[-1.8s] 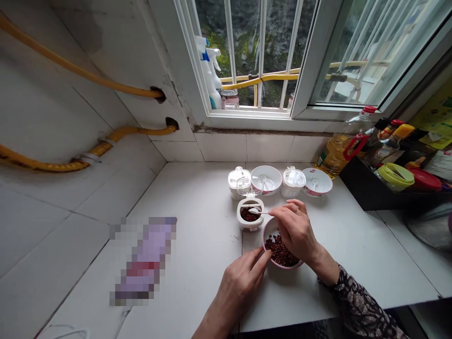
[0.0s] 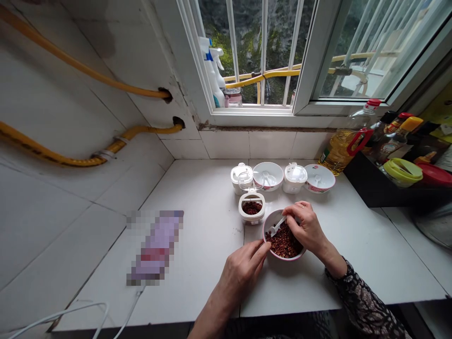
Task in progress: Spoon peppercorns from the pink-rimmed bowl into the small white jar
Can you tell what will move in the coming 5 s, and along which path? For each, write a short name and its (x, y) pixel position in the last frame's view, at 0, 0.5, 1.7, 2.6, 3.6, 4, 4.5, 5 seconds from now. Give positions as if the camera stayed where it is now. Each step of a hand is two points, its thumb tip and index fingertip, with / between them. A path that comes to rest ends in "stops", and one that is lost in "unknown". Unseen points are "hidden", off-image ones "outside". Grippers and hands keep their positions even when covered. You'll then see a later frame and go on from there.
small white plastic spoon: (278, 225) (279, 225) (281, 218) (278, 231) (272, 203) (284, 213) (279, 226) (283, 217)
right hand: (289, 214)/(283, 218) (292, 211)/(288, 214) (294, 205)/(289, 210) (287, 216)/(280, 222) (285, 200)/(279, 199) (297, 205)/(289, 208) (288, 213)/(281, 219) (294, 207)/(290, 207)

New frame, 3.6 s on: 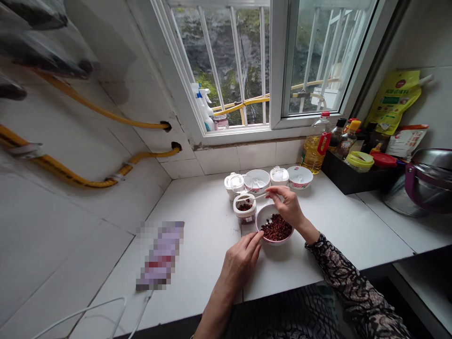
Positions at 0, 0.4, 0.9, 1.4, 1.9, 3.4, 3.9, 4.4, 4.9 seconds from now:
small white plastic spoon: (259, 197) (271, 204) (269, 218) (271, 209) (255, 201) (264, 195) (269, 204) (268, 219) (271, 214)
right hand: (269, 193)/(264, 193) (279, 196)/(274, 199) (275, 206)/(270, 212) (279, 199)/(275, 200) (267, 198)/(261, 202) (275, 188)/(272, 189) (277, 194)/(272, 198) (276, 205)/(270, 211) (278, 202)/(273, 206)

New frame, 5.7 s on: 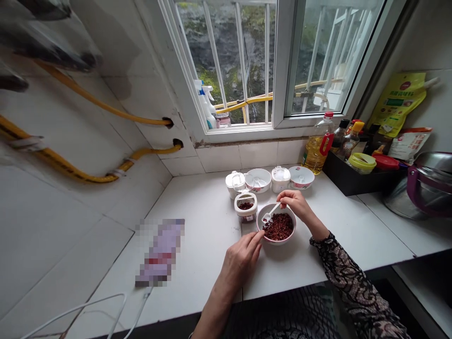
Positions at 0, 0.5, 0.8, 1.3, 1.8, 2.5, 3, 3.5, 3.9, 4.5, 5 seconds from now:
small white plastic spoon: (272, 212) (255, 198) (271, 201) (269, 218) (272, 213) (272, 214) (270, 204) (258, 197) (270, 215) (272, 212) (268, 203)
right hand: (281, 201)/(277, 202) (264, 195)/(259, 199) (281, 193)/(276, 196) (276, 207)/(271, 211) (280, 202)/(275, 204) (282, 202)/(276, 205) (279, 196)/(276, 197) (270, 194)/(264, 197) (277, 205)/(272, 210) (281, 200)/(277, 203) (277, 196)/(275, 197)

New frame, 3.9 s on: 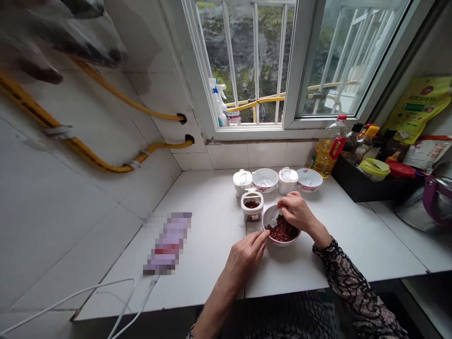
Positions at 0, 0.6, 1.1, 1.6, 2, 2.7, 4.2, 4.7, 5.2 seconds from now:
small white plastic spoon: (276, 216) (278, 213) (275, 204) (263, 198) (277, 217) (278, 213) (278, 215) (280, 213) (270, 194)
right hand: (283, 206)/(278, 211) (287, 202)/(283, 204) (284, 197)/(281, 198) (275, 197)/(270, 200) (283, 207)/(278, 212) (289, 203)/(284, 204) (287, 203)/(282, 207) (289, 203)/(284, 205) (282, 190)/(278, 189)

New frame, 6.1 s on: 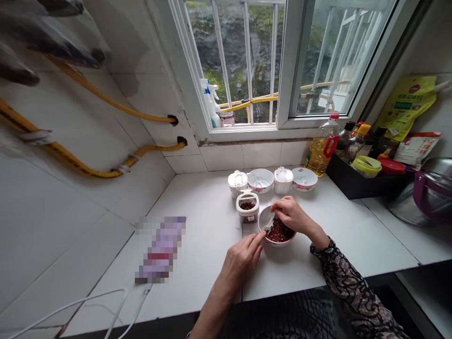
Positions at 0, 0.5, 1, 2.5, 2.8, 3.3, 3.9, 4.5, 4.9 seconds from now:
small white plastic spoon: (271, 220) (275, 212) (268, 196) (276, 212) (268, 197) (269, 195) (273, 215) (274, 214) (272, 223)
right hand: (276, 208)/(271, 214) (283, 202)/(280, 203) (279, 189)/(276, 190) (284, 201)/(281, 202) (280, 190)/(277, 191) (281, 190)/(277, 192) (278, 206)/(274, 211) (280, 205)/(276, 210) (277, 212)/(274, 217)

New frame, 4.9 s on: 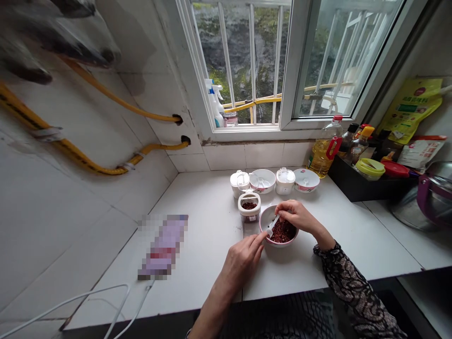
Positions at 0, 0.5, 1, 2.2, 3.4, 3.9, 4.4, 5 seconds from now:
small white plastic spoon: (273, 223) (276, 216) (271, 196) (273, 224) (261, 199) (275, 213) (273, 224) (276, 217)
right hand: (279, 212)/(275, 218) (283, 205)/(281, 207) (281, 189)/(278, 190) (279, 212)/(276, 218) (272, 196)/(267, 199) (282, 204)/(278, 209) (279, 214)/(277, 218) (283, 207)/(281, 209)

